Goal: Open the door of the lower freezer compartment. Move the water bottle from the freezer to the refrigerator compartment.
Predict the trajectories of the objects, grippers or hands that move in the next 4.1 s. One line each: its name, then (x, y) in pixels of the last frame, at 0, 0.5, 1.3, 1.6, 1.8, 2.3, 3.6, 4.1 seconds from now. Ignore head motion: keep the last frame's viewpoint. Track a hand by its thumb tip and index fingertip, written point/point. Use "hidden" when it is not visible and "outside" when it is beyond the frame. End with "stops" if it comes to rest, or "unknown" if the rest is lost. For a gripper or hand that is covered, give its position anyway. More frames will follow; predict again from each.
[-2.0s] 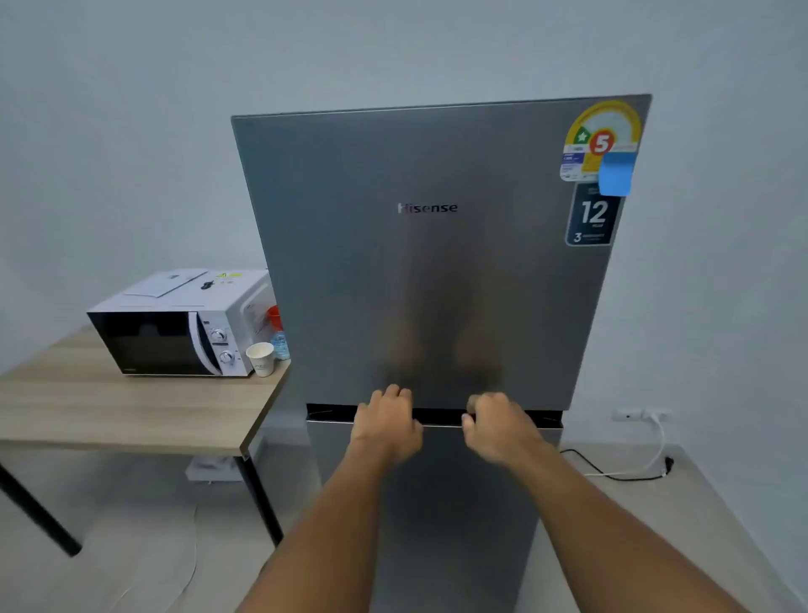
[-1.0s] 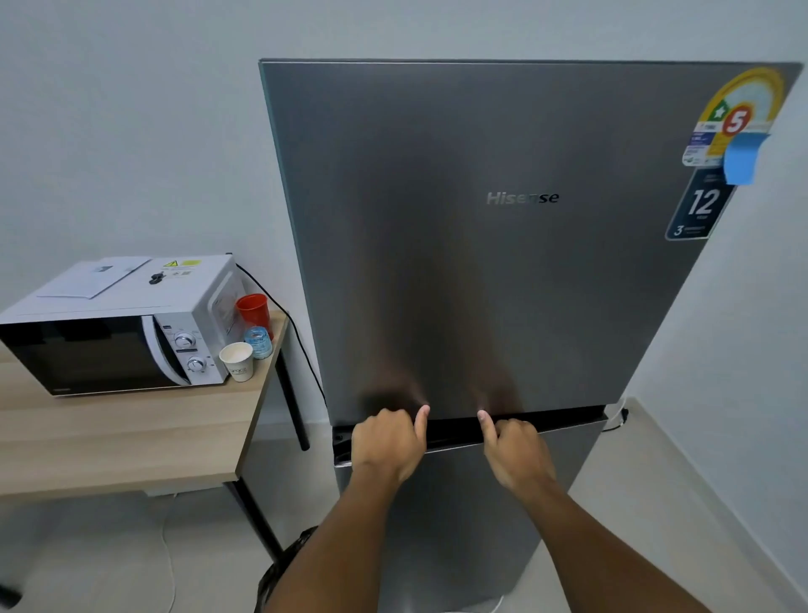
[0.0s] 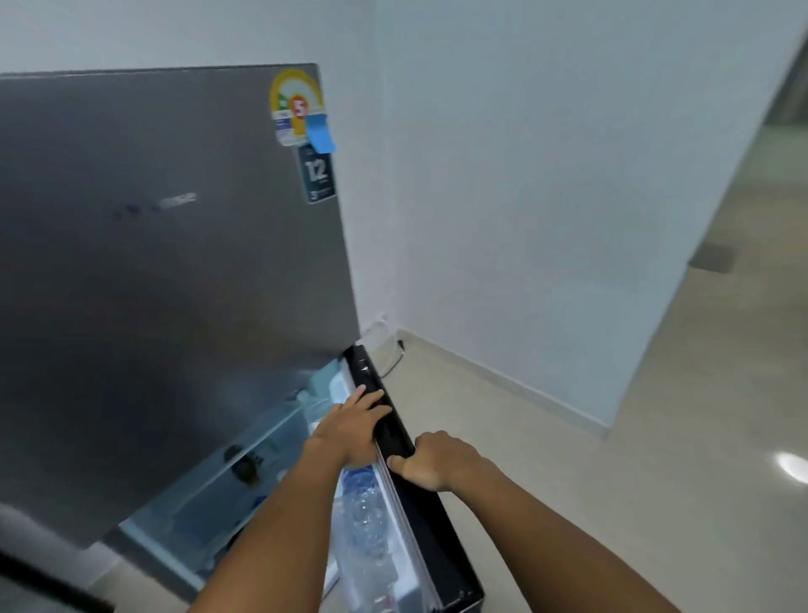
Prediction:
lower fridge door: (398, 531) (449, 479) (453, 435) (456, 435) (461, 440) (468, 447) stops
left hand: (369, 439)/(388, 402) (436, 395)/(438, 361) (455, 359)/(444, 342) (455, 362)/(443, 338) (449, 366)/(438, 343) (307, 450)/(307, 453) outside outside/(295, 611)
right hand: (390, 458)/(417, 457) (492, 402)/(510, 402) (514, 358)/(523, 352) (514, 358)/(523, 353) (509, 357)/(515, 348) (344, 420)/(346, 419) (367, 573)/(370, 571) (352, 550)/(354, 548)

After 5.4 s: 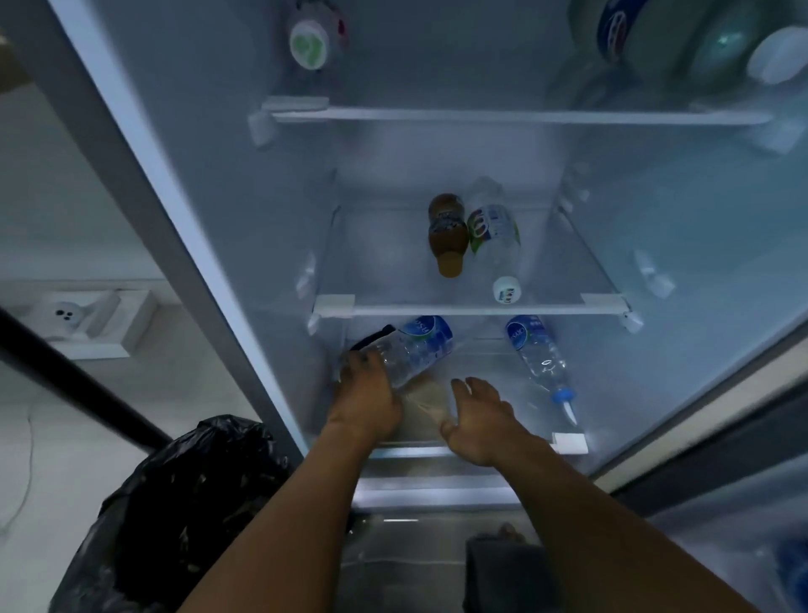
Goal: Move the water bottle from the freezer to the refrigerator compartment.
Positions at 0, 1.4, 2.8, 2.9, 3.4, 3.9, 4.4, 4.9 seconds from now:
small dark object: (372, 339) (374, 383) (192, 462) (197, 456) hidden hidden hidden hidden
water bottle with light blue cap: (408, 353) (423, 382) (423, 382) (423, 382) (423, 382) (425, 380) (434, 371) (437, 372)
left hand: (388, 393)/(370, 355) (382, 410)/(360, 377) (217, 468)/(205, 486) (222, 463)/(213, 468) (298, 468)/(296, 476) (423, 432)/(385, 394) (445, 417)/(402, 376) (460, 387)/(409, 331)
right hand: (439, 419)/(453, 376) (432, 446)/(442, 395) (414, 456)/(436, 419) (414, 459)/(435, 419) (422, 467)/(434, 422) (448, 458)/(455, 426) (461, 450)/(460, 424) (494, 456)/(512, 414)

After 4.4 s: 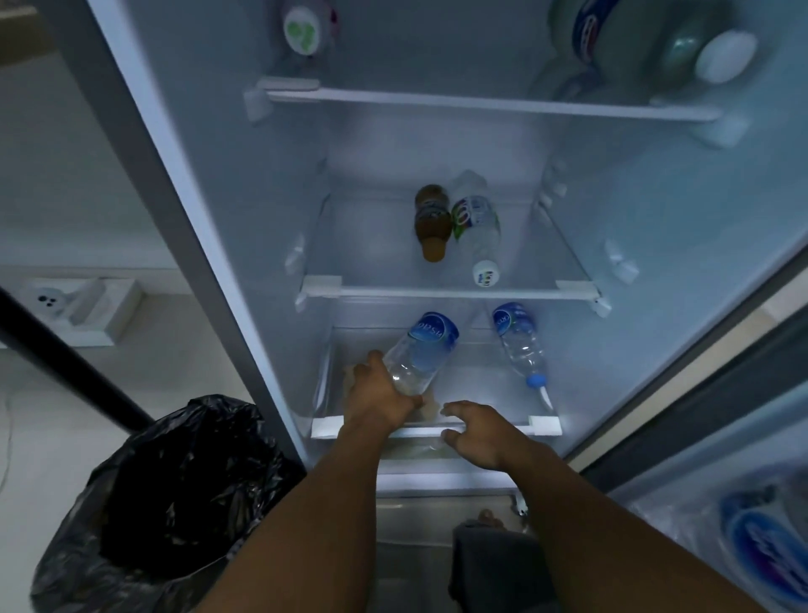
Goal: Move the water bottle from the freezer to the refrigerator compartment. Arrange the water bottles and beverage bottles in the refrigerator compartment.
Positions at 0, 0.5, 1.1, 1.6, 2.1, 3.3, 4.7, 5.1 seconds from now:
water bottle with light blue cap: (418, 355) (417, 346) (719, 528) hidden outside outside hidden hidden
water bottle with dark blue cap: hidden outside outside hidden hidden outside (441, 50) (380, 43)
left hand: (427, 399)/(386, 360) (438, 357)/(392, 305) outside unknown
right hand: (441, 430)/(442, 408) (471, 430)/(489, 393) outside/(702, 560) outside outside outside (580, 119)/(618, 70) (554, 110)/(560, 91)

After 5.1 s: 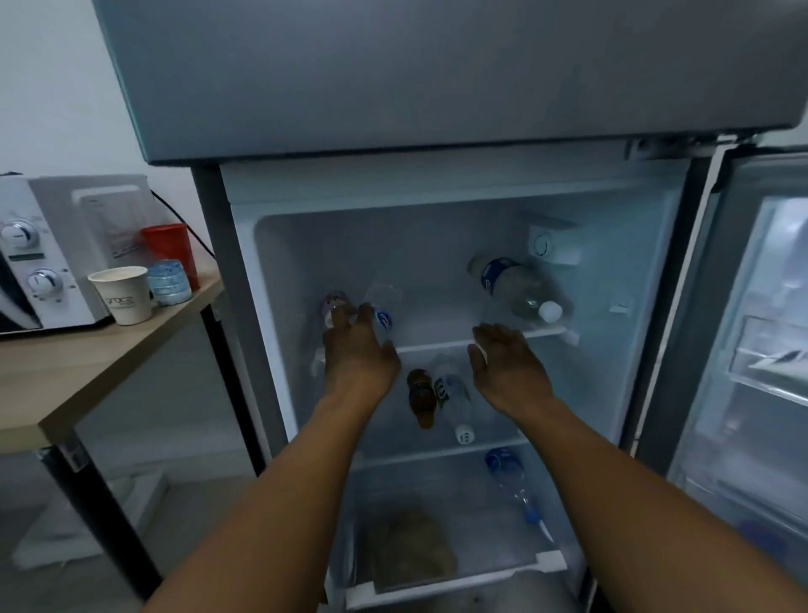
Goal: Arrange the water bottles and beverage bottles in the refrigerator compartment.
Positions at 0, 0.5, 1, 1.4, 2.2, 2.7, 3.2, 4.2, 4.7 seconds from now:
water bottle with dark blue cap: (376, 316) (375, 307) (374, 293) (369, 298) (369, 309) stops
water bottle with light blue cap: (513, 483) (513, 483) (513, 483) (513, 483) (510, 477) (510, 475) (499, 483) (499, 429) (487, 304)
left hand: (386, 340)/(368, 306) (389, 325)/(369, 298) (393, 316)/(369, 286) (394, 339)/(368, 297) (416, 442)/(393, 417) (420, 445)/(395, 417) (420, 444)/(394, 416) (425, 457)/(393, 415) (421, 456)/(392, 416)
right hand: (476, 345)/(478, 329) (470, 345)/(477, 332) (469, 346)/(477, 332) (470, 351)/(476, 327) (507, 493)/(512, 476) (491, 512)/(518, 470) (483, 506)/(512, 481) (495, 380)/(513, 398) (531, 238)/(531, 274)

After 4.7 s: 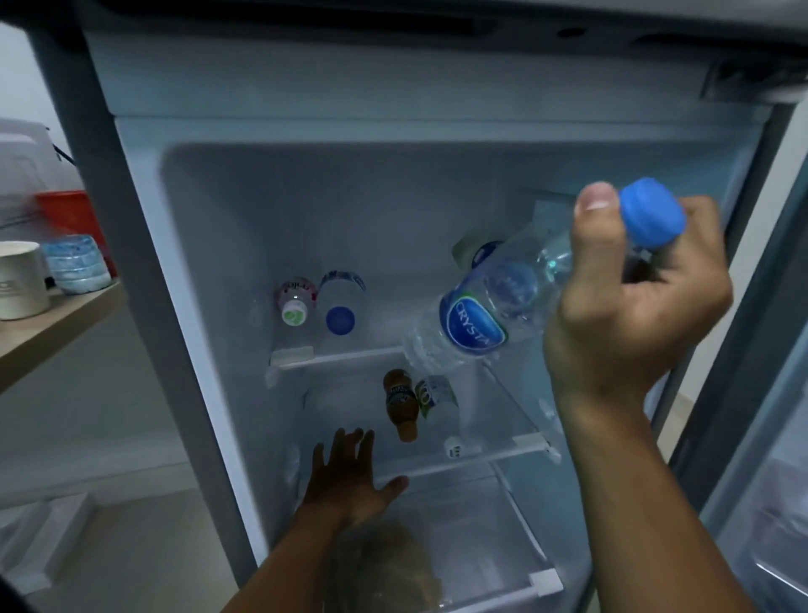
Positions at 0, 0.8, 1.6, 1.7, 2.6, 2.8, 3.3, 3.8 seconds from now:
water bottle with light blue cap: (511, 293) (388, 300) (457, 281) stops
green-label bottle with white cap: (441, 411) (441, 411) (441, 411) (441, 411) (471, 379) (482, 342) (464, 304) (439, 309)
right hand: (610, 190)/(603, 246) (376, 316)/(400, 278) (415, 425)/(444, 392) (423, 442)/(443, 407) (517, 315)/(518, 325) (555, 269)/(547, 288) (543, 257)/(543, 270) (456, 315)/(473, 327)

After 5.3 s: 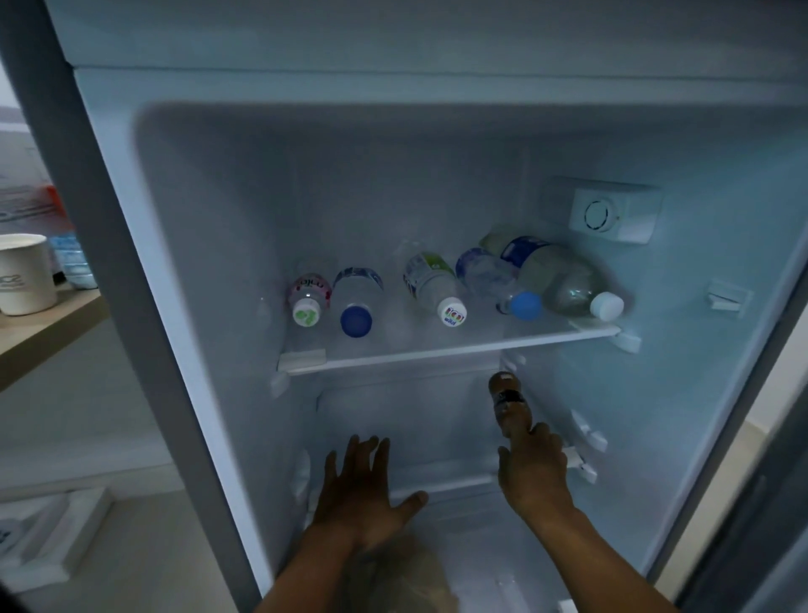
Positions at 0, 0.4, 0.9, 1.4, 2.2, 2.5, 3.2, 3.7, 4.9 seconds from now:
small brown beverage bottle: (510, 403) (502, 433) (455, 315) (404, 310) (395, 277) (390, 266) stops
right hand: (504, 442)/(517, 415) (497, 405)/(513, 416) (478, 288)/(495, 282) (411, 358)/(420, 311) (365, 321)/(401, 282) (353, 312)/(399, 261) (410, 355)/(441, 301) (530, 312)/(547, 284) (309, 329)/(326, 290)

